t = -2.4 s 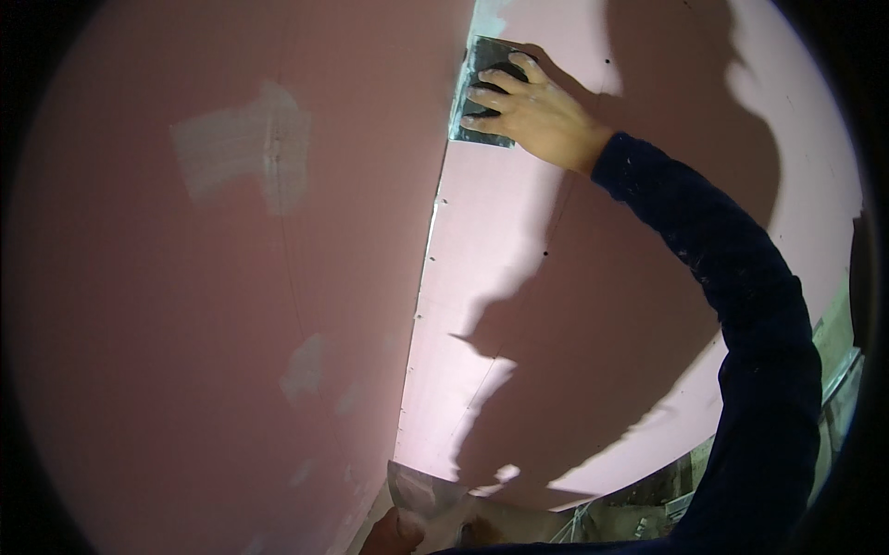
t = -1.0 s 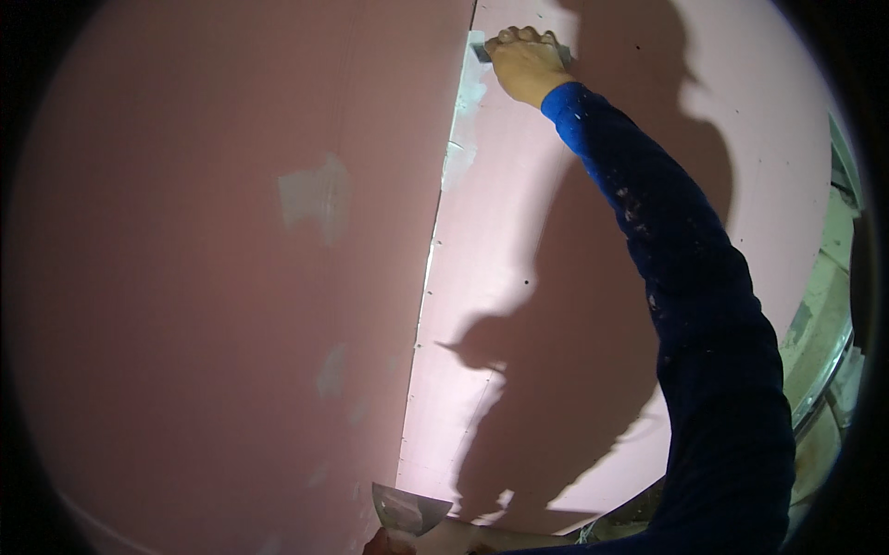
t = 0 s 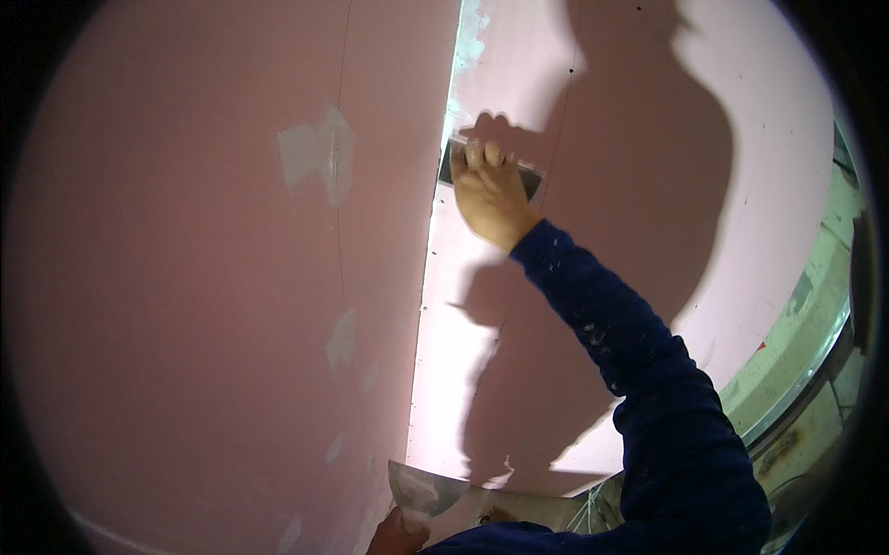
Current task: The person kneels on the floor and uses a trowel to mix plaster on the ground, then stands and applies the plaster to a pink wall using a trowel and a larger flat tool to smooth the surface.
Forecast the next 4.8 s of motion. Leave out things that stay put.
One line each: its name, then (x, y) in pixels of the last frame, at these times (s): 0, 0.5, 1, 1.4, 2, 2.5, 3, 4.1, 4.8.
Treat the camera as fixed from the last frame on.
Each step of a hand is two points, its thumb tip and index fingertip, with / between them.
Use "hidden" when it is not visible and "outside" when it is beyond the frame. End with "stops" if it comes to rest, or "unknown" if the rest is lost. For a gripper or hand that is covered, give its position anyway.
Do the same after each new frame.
dark rectangular scraper blade: (488, 171) (484, 162) (480, 199) (480, 254) (474, 258) (469, 238) (477, 142) (483, 225) (509, 393)
wide putty knife with handle: (421, 497) (426, 501) (423, 503) (426, 503) (432, 496) (431, 498) (427, 495) (429, 489) (459, 435)
left hand: (425, 526)/(416, 511) (428, 531)/(421, 518) (432, 539)/(412, 518) (434, 536)/(415, 520) (440, 529)/(422, 513) (435, 529)/(419, 514) (436, 527)/(418, 511) (436, 521)/(419, 504) (477, 473)/(462, 454)
right hand: (462, 183)/(462, 159) (450, 173)/(451, 152) (454, 214)/(452, 188) (456, 267)/(448, 244) (453, 262)/(454, 247) (450, 240)/(448, 221) (488, 172)/(456, 172) (466, 255)/(454, 231) (531, 427)/(497, 435)

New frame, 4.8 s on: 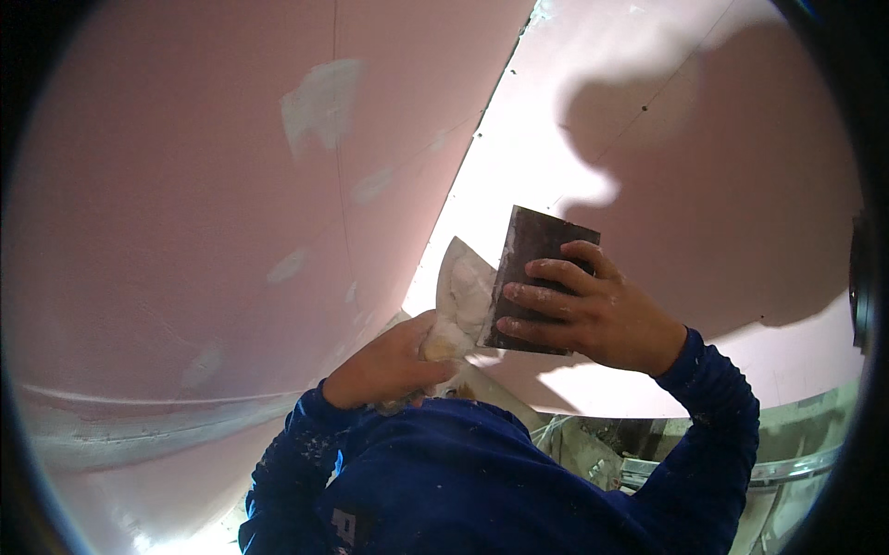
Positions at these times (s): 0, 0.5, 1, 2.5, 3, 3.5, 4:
dark rectangular scraper blade: (543, 282) (622, 94) (563, 20) (532, 51) (528, 45) (575, 99) (468, 359)
wide putty knife with handle: (461, 305) (441, 250) (432, 318) (429, 328) (439, 324) (420, 335) (409, 329)
left hand: (459, 363)/(455, 329) (451, 305)/(437, 282) (435, 359)/(424, 350) (427, 365)/(422, 347) (429, 361)/(426, 345) (412, 373)/(411, 353) (388, 383)/(399, 354)
right hand: (547, 338)/(503, 328) (618, 138)/(580, 119) (563, 57)/(523, 31) (531, 85)/(492, 69) (524, 89)/(507, 72) (549, 127)/(539, 93) (464, 389)/(444, 348)

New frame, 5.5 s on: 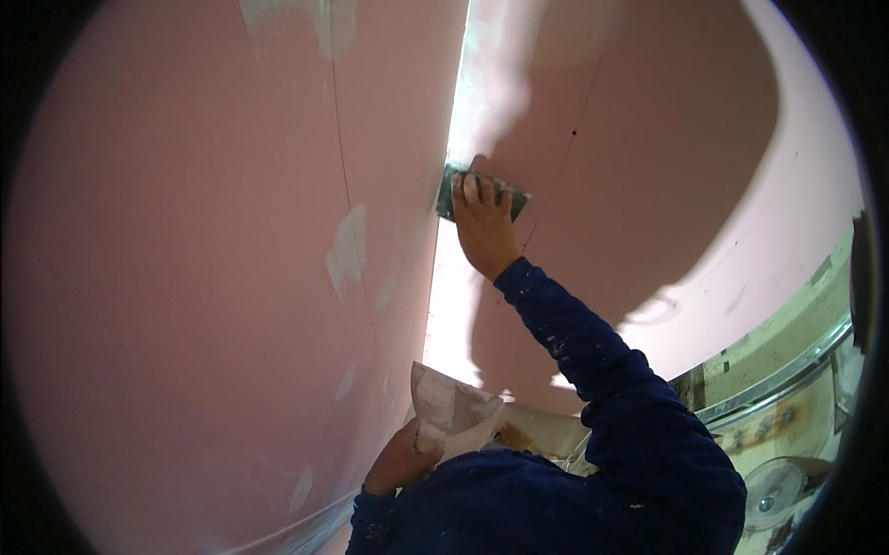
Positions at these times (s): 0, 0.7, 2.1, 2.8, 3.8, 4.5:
dark rectangular scraper blade: (481, 196) (504, 333) (438, 431) (467, 413) (457, 395) (491, 385)
wide putty knife with handle: (444, 411) (446, 408) (494, 348) (487, 361) (499, 358) (492, 363)
left hand: (444, 447)/(435, 423) (451, 448)/(440, 419) (446, 441)/(419, 428) (450, 422)/(452, 402) (444, 405)/(434, 386) (480, 383)/(476, 366)
right hand: (465, 209)/(461, 176) (521, 326)/(512, 315) (527, 408)/(507, 387) (504, 398)/(491, 379) (515, 380)/(505, 359) (519, 375)/(507, 353)

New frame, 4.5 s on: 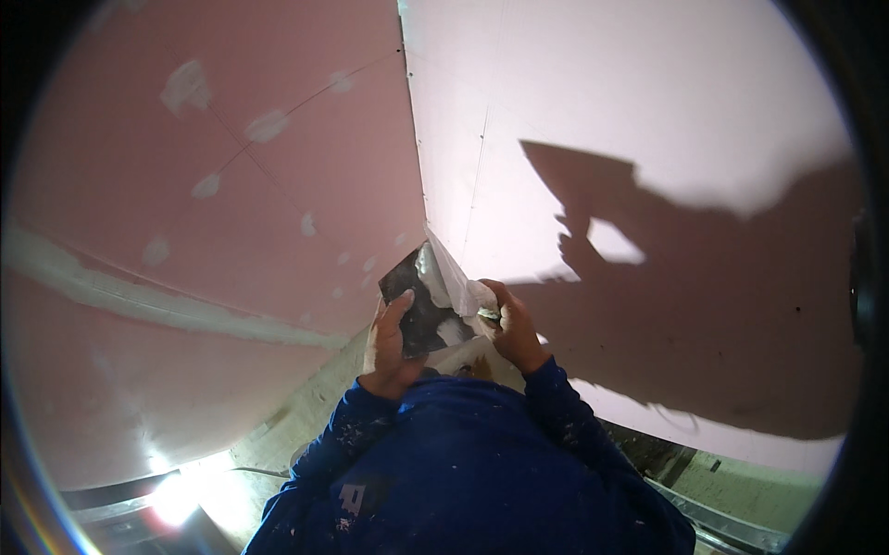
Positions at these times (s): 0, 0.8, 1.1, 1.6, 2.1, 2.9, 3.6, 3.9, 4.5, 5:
dark rectangular scraper blade: (424, 301) (419, 289) (453, 290) (389, 287) (428, 290) (437, 291) (376, 269) (397, 272) (414, 315) (417, 327)
wide putty knife with handle: (458, 284) (509, 293) (499, 344) (496, 260) (465, 278) (463, 254) (493, 304) (461, 303) (477, 295) (484, 279)
left hand: (410, 291)/(424, 274) (398, 279)/(416, 264) (434, 276)/(449, 258) (368, 287)/(377, 271) (404, 287)/(412, 272) (413, 285)/(424, 273) (352, 277)/(356, 250) (373, 297)/(379, 268) (393, 322)/(407, 300) (389, 316)/(397, 291)
right hand: (480, 314)/(478, 284) (540, 297)/(485, 329) (511, 294)/(470, 312) (486, 301)/(476, 286) (454, 323)/(468, 284) (460, 308)/(475, 273) (519, 338)/(501, 329) (483, 342)/(462, 331) (508, 339)/(475, 322) (478, 330)/(476, 310)

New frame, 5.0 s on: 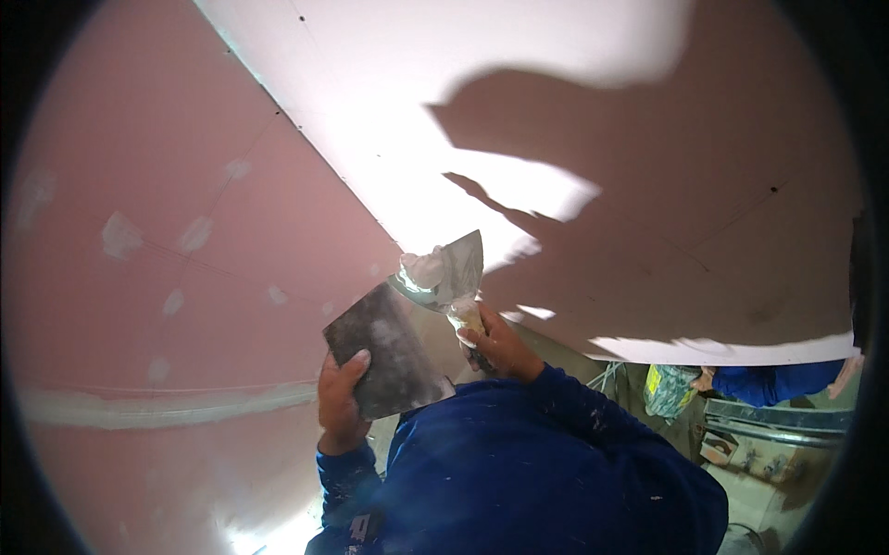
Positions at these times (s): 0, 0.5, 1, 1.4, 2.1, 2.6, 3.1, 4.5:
dark rectangular scraper blade: (388, 354) (381, 334) (406, 324) (406, 316) (291, 183) (321, 132) (307, 143) (311, 140)
wide putty knife with handle: (449, 282) (461, 286) (460, 297) (471, 292) (492, 282) (502, 289) (499, 287) (492, 287)
left hand: (355, 354)/(361, 326) (361, 337)/(356, 307) (384, 327)/(377, 298) (376, 320)/(380, 286) (288, 187)/(288, 174) (346, 157)/(322, 135) (324, 160)/(305, 142) (331, 164)/(306, 142)
right hand: (458, 333)/(454, 313) (454, 337)/(463, 304) (459, 349)/(460, 311) (457, 340)/(457, 302) (488, 328)/(491, 310) (494, 335)/(501, 323) (494, 335)/(501, 320) (482, 341)/(489, 319)

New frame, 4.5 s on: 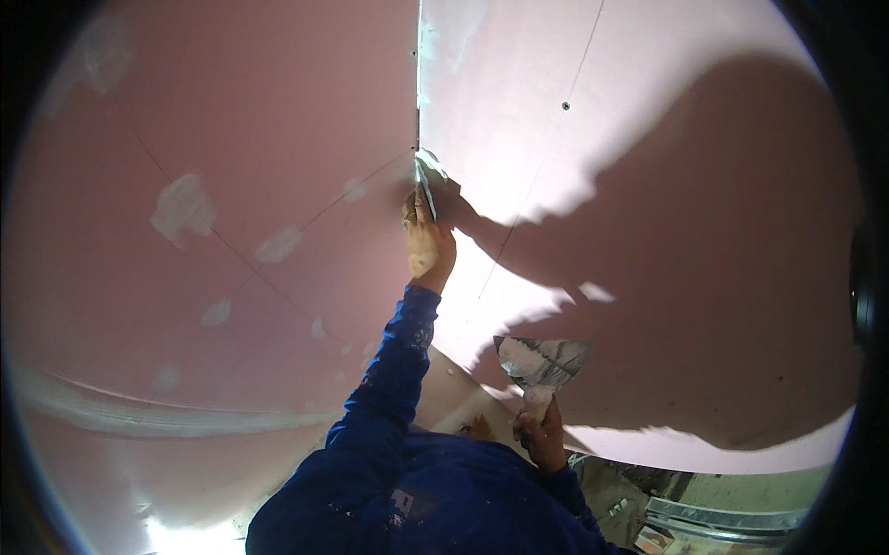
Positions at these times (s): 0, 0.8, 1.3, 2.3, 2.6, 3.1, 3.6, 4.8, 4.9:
dark rectangular scraper blade: (425, 187) (423, 189) (419, 151) (406, 128) (411, 128) (408, 121) (397, 127) (399, 130) (405, 125)
left hand: (435, 218)/(420, 187) (433, 224)/(422, 187) (437, 184)/(413, 149) (420, 163)/(396, 131) (430, 165)/(406, 131) (413, 150)/(395, 114) (417, 163)/(394, 126) stops

